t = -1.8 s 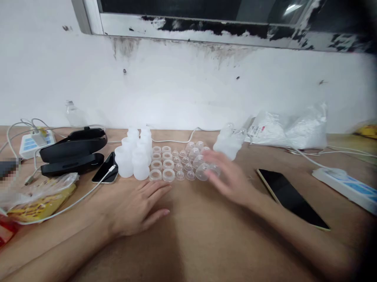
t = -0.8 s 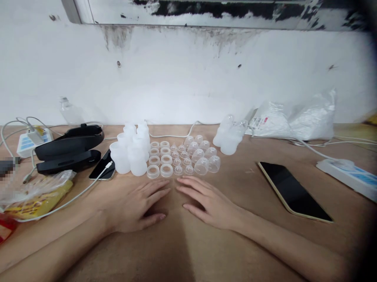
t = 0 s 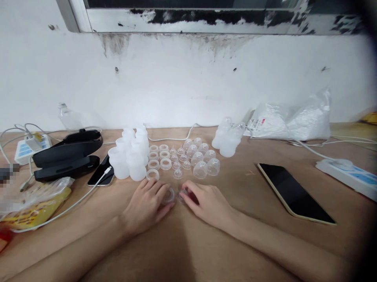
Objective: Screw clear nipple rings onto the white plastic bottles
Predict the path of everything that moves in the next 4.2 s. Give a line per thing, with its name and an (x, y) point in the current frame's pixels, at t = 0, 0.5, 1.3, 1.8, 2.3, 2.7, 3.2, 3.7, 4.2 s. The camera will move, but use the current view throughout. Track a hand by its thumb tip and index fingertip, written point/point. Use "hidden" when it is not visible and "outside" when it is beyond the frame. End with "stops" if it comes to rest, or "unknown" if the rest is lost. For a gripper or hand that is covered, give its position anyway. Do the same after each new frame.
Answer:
clear screw ring: (168, 195) (166, 183) (170, 186) (171, 186) (174, 191) (173, 191) (171, 192) (172, 189) (172, 188)
clear silicone nipple: (184, 194) (183, 184) (172, 185) (171, 185) (174, 190) (174, 190) (170, 186) stops
left hand: (171, 203)/(172, 189) (169, 191)/(163, 177) (173, 195)/(166, 184) (171, 195)/(166, 185) (173, 189)/(173, 189) (173, 190)/(171, 188) (171, 195)/(166, 190) (167, 191)/(166, 186) (168, 189)/(168, 186)
right hand: (184, 194)/(184, 194) (186, 189)/(179, 179) (184, 188)/(166, 179) (176, 182)/(170, 178) (174, 185)/(173, 185) (176, 187)/(173, 185) (176, 195)/(175, 190) (177, 193)/(175, 187) (176, 192)/(176, 186)

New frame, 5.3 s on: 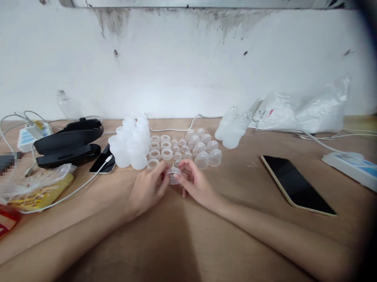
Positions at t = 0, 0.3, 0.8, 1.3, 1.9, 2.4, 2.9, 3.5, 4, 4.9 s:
clear screw ring: (174, 175) (178, 175) (180, 175) (193, 165) (193, 162) (188, 170) (188, 174) (190, 174) (190, 174) (190, 178)
clear silicone nipple: (174, 174) (178, 172) (178, 176) (193, 166) (193, 161) (196, 169) (197, 174) (199, 173) (198, 173) (198, 178)
white plastic bottle: (137, 153) (137, 153) (136, 154) (170, 181) (162, 169) (165, 176) (164, 175) (167, 173) (167, 173) (168, 179)
left hand: (168, 175)/(169, 174) (174, 184)/(173, 174) (140, 156)/(129, 134) (173, 191)/(171, 166) (161, 176)/(160, 166) (159, 176)/(160, 167) (159, 180)/(160, 166) (154, 182)/(157, 160) (154, 180)/(157, 160) (157, 191)/(164, 172)
right hand: (175, 175)/(177, 169) (176, 175)/(176, 161) (185, 170)/(180, 160) (199, 163)/(192, 157) (199, 160)/(197, 162) (191, 179)/(188, 159) (188, 184)/(182, 166) (189, 179)/(184, 165) (189, 180)/(184, 164) (188, 179)/(181, 168)

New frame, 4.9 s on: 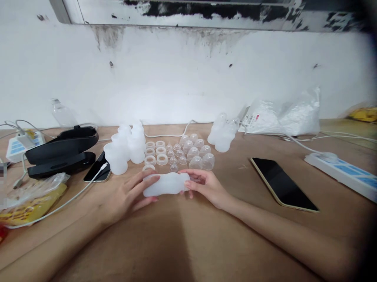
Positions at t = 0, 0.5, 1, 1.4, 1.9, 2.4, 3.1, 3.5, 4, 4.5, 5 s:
clear screw ring: (184, 183) (176, 166) (173, 161) (173, 162) (182, 172) (182, 179) (197, 165) (248, 137) (241, 135) stops
clear silicone nipple: (192, 182) (183, 164) (181, 157) (181, 160) (190, 171) (190, 177) (208, 160) (254, 129) (247, 129) stops
white plastic bottle: (164, 184) (156, 173) (154, 169) (154, 170) (160, 178) (159, 185) (172, 175) (239, 152) (235, 147) stops
clear dome cap: (208, 161) (207, 160) (211, 149) (195, 162) (193, 171) (192, 176) (208, 160) (255, 129) (248, 128) stops
left hand: (152, 197)/(159, 177) (148, 180)/(148, 168) (145, 171)/(148, 163) (146, 172)/(148, 164) (152, 182)/(153, 169) (157, 197)/(153, 176) (165, 197)/(155, 166) (164, 194)/(160, 168) (161, 188)/(160, 170) (157, 208)/(169, 189) (161, 210)/(171, 187)
right hand: (182, 183)/(176, 173) (208, 158)/(207, 151) (220, 148)/(214, 143) (203, 162)/(197, 157) (195, 175)/(191, 163) (191, 183)/(185, 167) (209, 168)/(204, 147) (246, 135)/(248, 128) (239, 133)/(245, 126) (182, 199)/(172, 175) (179, 207)/(171, 185)

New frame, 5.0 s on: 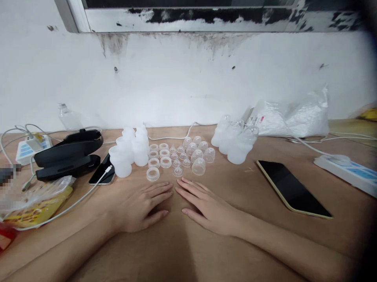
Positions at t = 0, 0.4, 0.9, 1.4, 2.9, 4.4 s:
clear screw ring: (153, 175) (153, 175) (153, 175) (156, 184) (171, 179) (175, 181)
clear silicone nipple: (178, 172) (178, 172) (178, 172) (177, 171) (173, 178) (175, 184)
left hand: (167, 215)/(175, 191) (166, 215)/(176, 191) (160, 196)/(167, 179) (159, 190)/(159, 182) (176, 187)/(169, 177) (175, 187)/(174, 179)
right hand: (184, 211)/(175, 188) (184, 212)/(175, 188) (185, 204)/(179, 183) (178, 174)/(177, 169) (184, 187)/(171, 180) (175, 184)/(177, 178)

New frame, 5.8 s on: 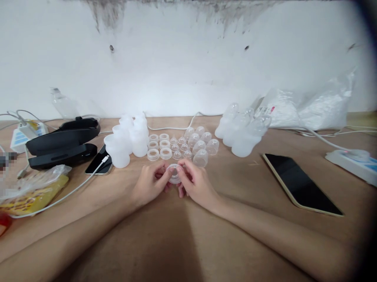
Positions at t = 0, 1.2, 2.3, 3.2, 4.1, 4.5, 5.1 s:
clear silicone nipple: (174, 173) (170, 174) (168, 182) (169, 182) (170, 176) (171, 174) (180, 168)
left hand: (174, 169)/(171, 178) (169, 168)/(165, 178) (169, 179)/(167, 180) (171, 181)/(169, 181) (169, 170)/(163, 177) (167, 170)/(162, 176) (126, 153)/(100, 131)
right hand: (176, 169)/(176, 172) (171, 173)/(172, 170) (168, 181)/(171, 174) (169, 181)/(170, 173) (171, 173)/(170, 166) (171, 170)/(171, 168) (184, 166)/(174, 163)

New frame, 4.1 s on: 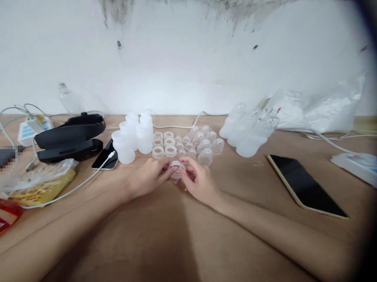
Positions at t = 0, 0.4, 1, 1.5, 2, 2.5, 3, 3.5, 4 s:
clear screw ring: (177, 168) (178, 170) (186, 167) (191, 166) (192, 163) (186, 176) (187, 177) (186, 176) (185, 174)
clear silicone nipple: (176, 173) (178, 171) (188, 166) (192, 166) (198, 162) (195, 173) (196, 177) (196, 175) (194, 173)
white plastic bottle: (124, 147) (124, 147) (124, 147) (155, 161) (158, 170) (162, 179) (163, 180) (164, 178) (162, 177)
left hand: (176, 167)/(169, 174) (174, 167)/(168, 173) (134, 149)/(109, 126) (154, 172)/(149, 149) (158, 179)/(157, 159) (163, 182)/(165, 170) (160, 191)/(170, 174) (161, 189)/(171, 173) (163, 187)/(169, 169)
right hand: (178, 170)/(176, 164) (178, 168)/(177, 165) (192, 164)/(181, 160) (196, 166)/(190, 162) (195, 169)/(191, 156) (186, 189)/(183, 166) (185, 177)/(185, 180) (186, 176)/(187, 180) (187, 185)/(180, 165)

